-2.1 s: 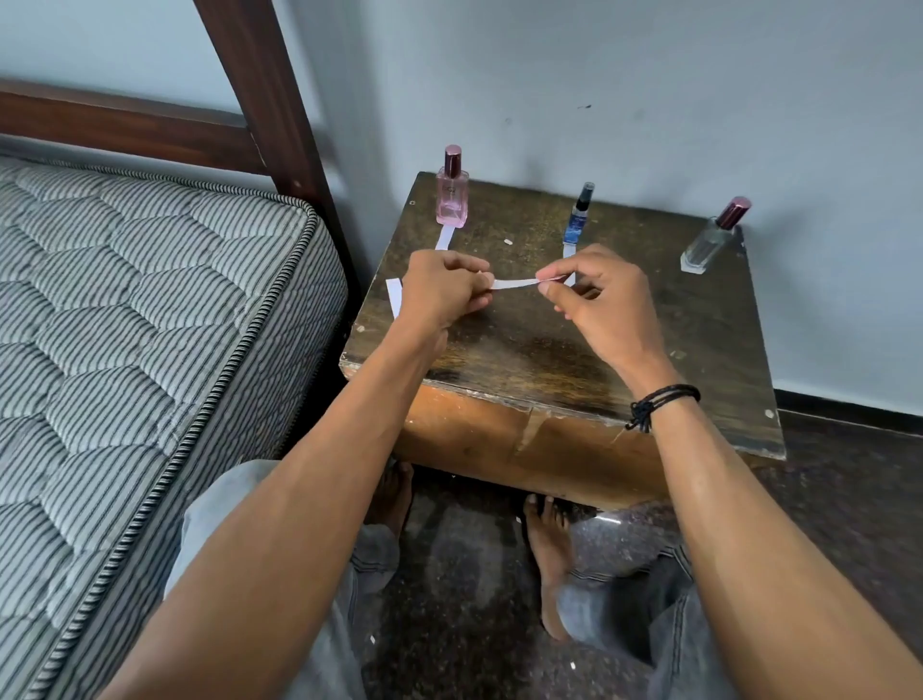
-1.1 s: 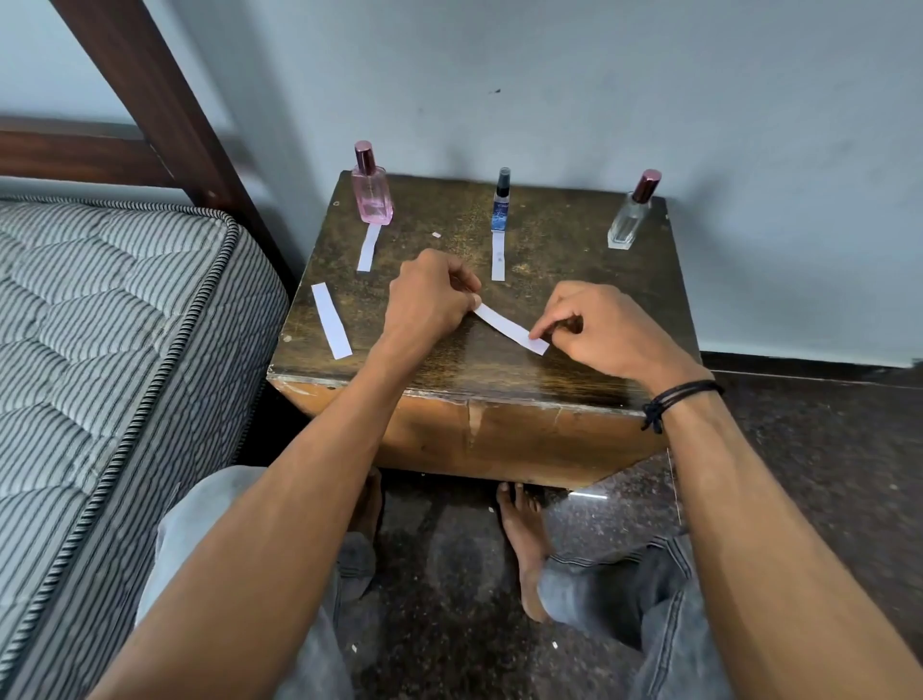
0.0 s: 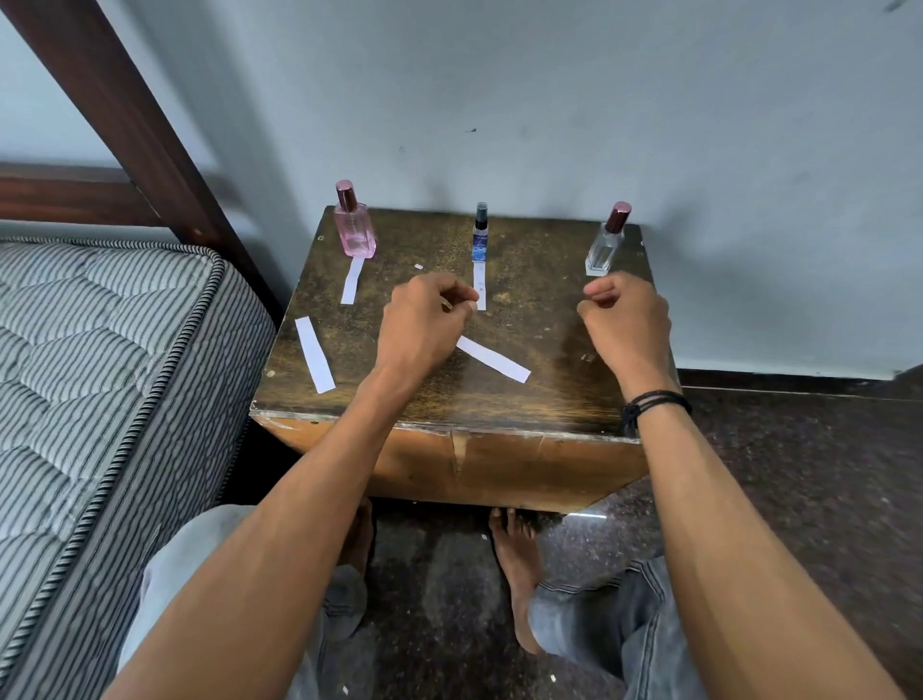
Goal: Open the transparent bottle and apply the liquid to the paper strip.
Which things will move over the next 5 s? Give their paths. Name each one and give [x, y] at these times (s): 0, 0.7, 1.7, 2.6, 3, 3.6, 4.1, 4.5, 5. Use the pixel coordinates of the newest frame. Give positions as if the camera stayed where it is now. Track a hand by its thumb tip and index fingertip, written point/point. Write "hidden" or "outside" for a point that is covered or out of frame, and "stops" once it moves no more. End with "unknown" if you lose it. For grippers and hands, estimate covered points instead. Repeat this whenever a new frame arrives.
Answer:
clear glass perfume bottle: [604, 251] [609, 249] [498, 309] [470, 341] [478, 331] [498, 291] stops
metallic pink bottle cap: [617, 217] [618, 217] [509, 262] [437, 270] [388, 284] [398, 312] stops
left hand: [470, 301]/[474, 297] [455, 290]/[457, 287] [445, 290]/[446, 282] [436, 264]/[432, 242] [398, 280]/[395, 264] [400, 314]/[405, 290] [411, 314]/[413, 291] [439, 303]/[443, 300] [473, 349]/[447, 328]
right hand: [585, 299]/[586, 288] [584, 243]/[609, 228] [494, 310]/[482, 278] [469, 343]/[452, 318] [473, 326]/[459, 303] [507, 294]/[487, 252] [512, 287]/[492, 245] [502, 294]/[497, 258] [501, 295]/[495, 261]

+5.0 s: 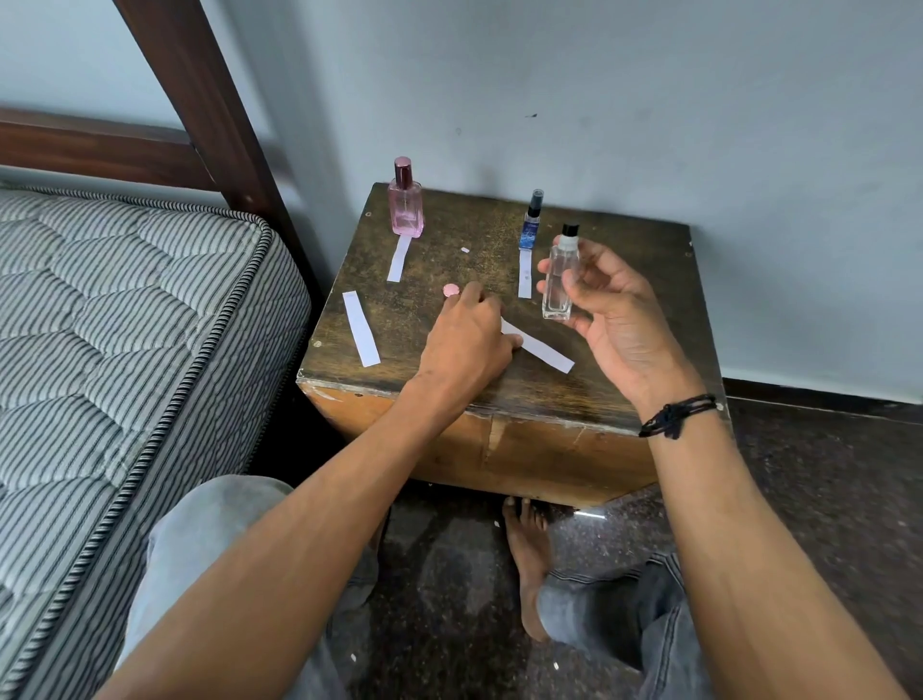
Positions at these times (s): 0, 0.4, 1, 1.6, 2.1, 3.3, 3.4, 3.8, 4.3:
white paper strip: [535, 346] [535, 347] [537, 348] [523, 355] [520, 357] [516, 340] stops
clear glass perfume bottle: [561, 280] [558, 282] [555, 285] [548, 291] [553, 307] [563, 317] [565, 316] [584, 306] [584, 310]
left hand: [518, 336]/[492, 313] [516, 339]/[507, 317] [505, 329]/[512, 316] [496, 317]/[508, 312] [496, 314]/[507, 311] [490, 301]/[498, 295] stops
right hand: [558, 283]/[554, 249] [555, 284]/[554, 251] [563, 270]/[554, 252] [559, 276]/[545, 260] [541, 296]/[540, 276] [550, 279]/[533, 260] [552, 278]/[535, 260] [570, 274]/[547, 254] [570, 276]/[540, 258]

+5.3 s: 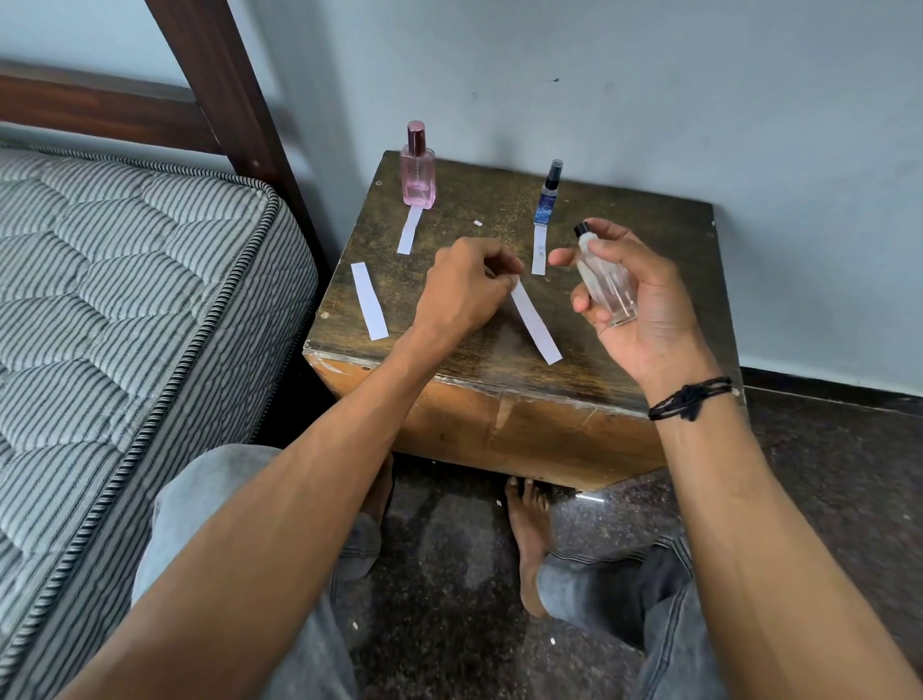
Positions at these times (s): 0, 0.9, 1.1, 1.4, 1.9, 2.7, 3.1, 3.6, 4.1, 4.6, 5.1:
clear glass perfume bottle: [607, 280] [591, 307] [570, 317] [558, 312] [555, 309] [562, 305] [563, 312] [553, 318] [569, 318] [556, 317] [556, 323]
left hand: [508, 278]/[519, 273] [513, 280]/[521, 273] [510, 283]/[517, 276] [509, 286]/[513, 276] [514, 290]/[513, 276] [514, 289]/[513, 276] [508, 286]/[506, 272] [509, 282]/[507, 267] [501, 281]/[500, 265] stops
right hand: [586, 247]/[585, 230] [569, 272]/[557, 260] [551, 287]/[536, 274] [528, 318]/[524, 291] [527, 320]/[525, 291] [531, 314]/[533, 289] [543, 325]/[533, 296] [529, 332]/[532, 300] [547, 329]/[536, 300] [532, 333]/[526, 307] [530, 341]/[529, 317]

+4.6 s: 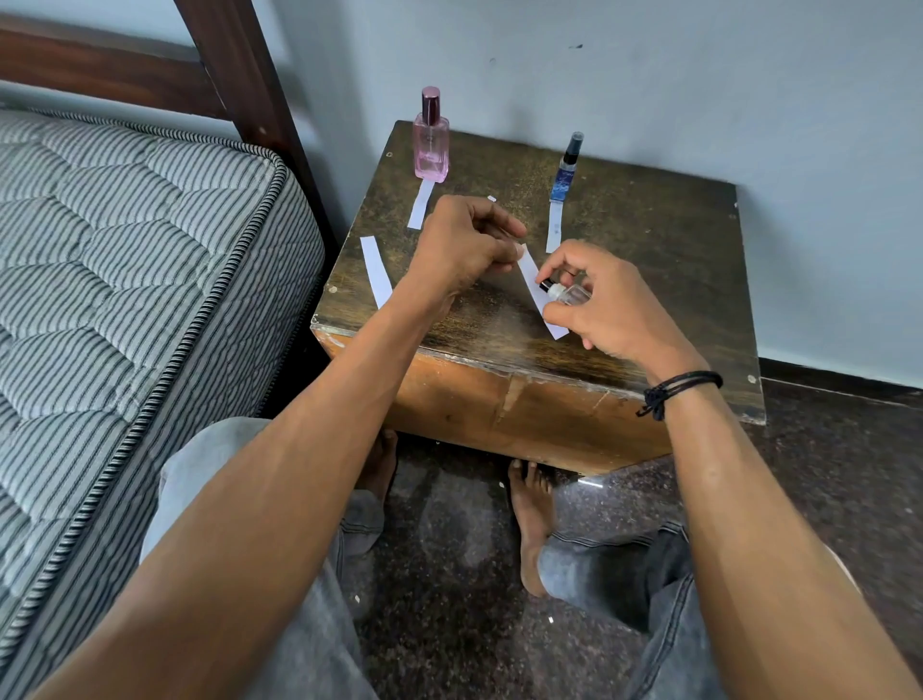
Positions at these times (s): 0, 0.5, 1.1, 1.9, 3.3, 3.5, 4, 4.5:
clear glass perfume bottle: [571, 297] [570, 304] [570, 305] [605, 315] [600, 296] [597, 294] [596, 295] [589, 298]
metallic pink bottle cap: hidden hidden hidden hidden hidden [482, 242] [481, 241] [526, 236]
left hand: [515, 258]/[515, 243] [514, 257]/[514, 242] [513, 255]/[512, 240] [503, 247]/[512, 237] [501, 230]/[504, 224] [503, 271]/[501, 227] [475, 252]/[494, 237] [525, 245]/[522, 224]
right hand: [546, 313]/[540, 286] [543, 322]/[543, 297] [544, 323]/[542, 287] [577, 329]/[572, 296] [565, 306]/[570, 260] [567, 306]/[570, 257] [567, 307]/[566, 259] [561, 309]/[558, 262]

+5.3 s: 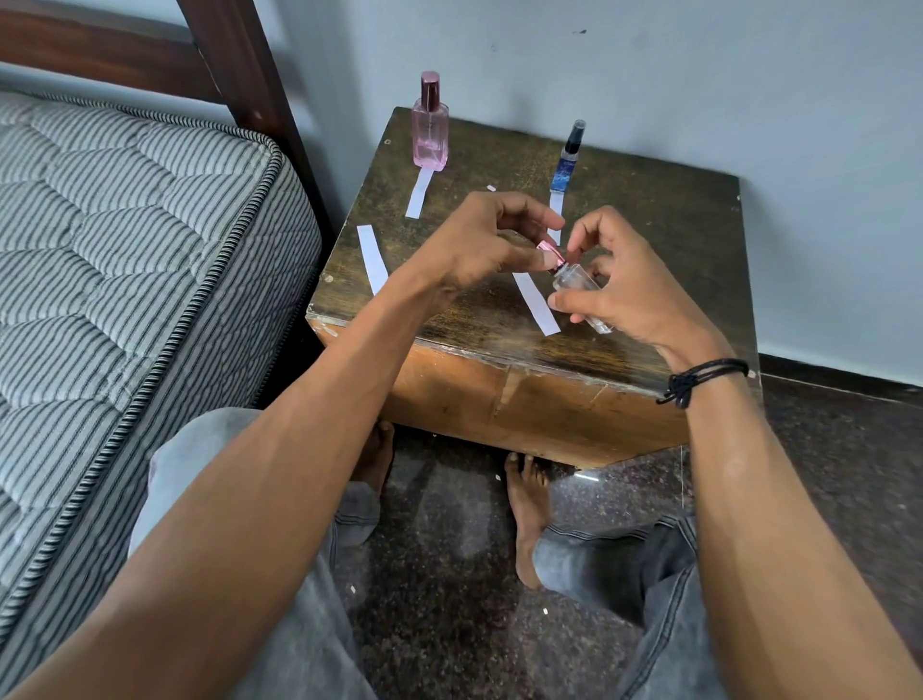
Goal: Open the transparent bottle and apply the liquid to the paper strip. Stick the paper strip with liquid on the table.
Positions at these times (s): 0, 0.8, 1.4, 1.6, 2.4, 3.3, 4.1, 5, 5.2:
white paper strip: [534, 296] [534, 296] [534, 296] [534, 296] [534, 296] [532, 295] [562, 289] [649, 272] [660, 276]
clear glass perfume bottle: [581, 292] [577, 284] [576, 281] [574, 279] [491, 235] [484, 246] stops
metallic pink bottle cap: [549, 255] [553, 246] [560, 233] [557, 232] [501, 192] [489, 204] stops
left hand: [545, 270]/[549, 235] [549, 263]/[554, 230] [569, 276]/[571, 224] [567, 276]/[568, 222] [508, 235]/[500, 178] [490, 247]/[494, 180] [462, 136]/[451, 123] [579, 300]/[592, 279] [586, 340]/[603, 296]
right hand: [549, 304]/[572, 252] [537, 294]/[581, 250] [532, 283]/[588, 232] [531, 283]/[586, 233] [520, 300]/[544, 251] [522, 255]/[505, 253] [575, 235]/[567, 234] [673, 229]/[672, 222] [684, 228]/[685, 221]

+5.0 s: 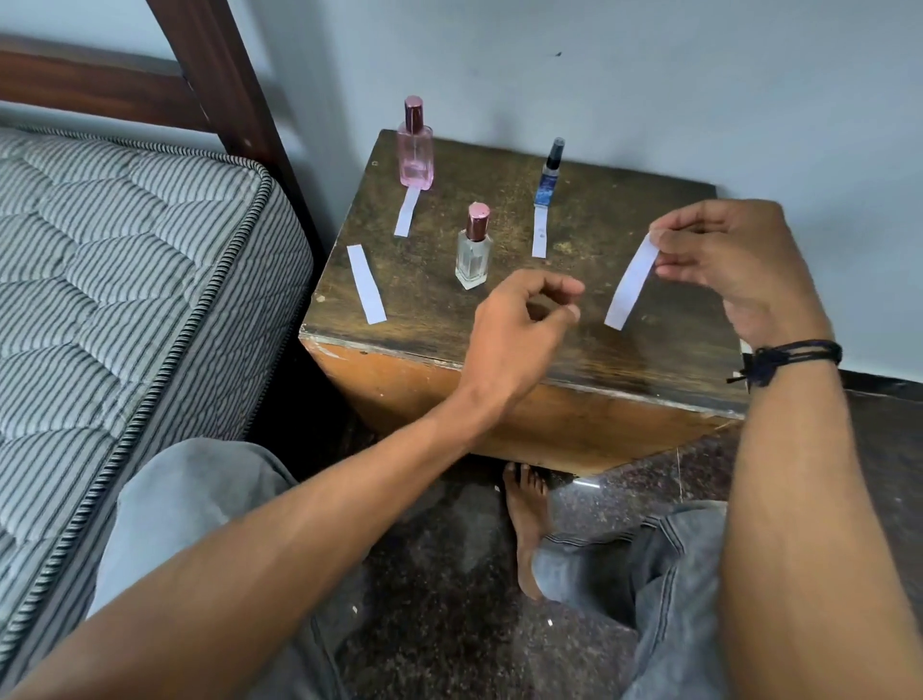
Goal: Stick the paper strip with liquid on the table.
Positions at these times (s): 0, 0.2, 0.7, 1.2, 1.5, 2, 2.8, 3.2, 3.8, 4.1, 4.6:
white paper strip: [632, 281] [642, 285] [641, 296] [643, 298] [652, 293] [677, 267] [678, 246] [683, 249] stops
left hand: [565, 311]/[576, 291] [574, 349]/[589, 306] [582, 364]/[615, 334] [590, 359]/[622, 333] [599, 348]/[633, 330] [636, 316]/[667, 298] [641, 296]/[670, 262] [649, 295]/[675, 271] [649, 298]/[675, 273] [649, 300]/[674, 276] [633, 254]/[656, 258]
right hand: [652, 239]/[651, 232] [663, 238]/[663, 231] [655, 255]/[655, 247] [652, 257]/[652, 251] [659, 254]/[659, 245] [686, 232]/[684, 222] [674, 214]/[671, 207] [677, 220]/[672, 212] [683, 218]/[674, 214] [692, 218]/[677, 213] [703, 195]/[678, 196]

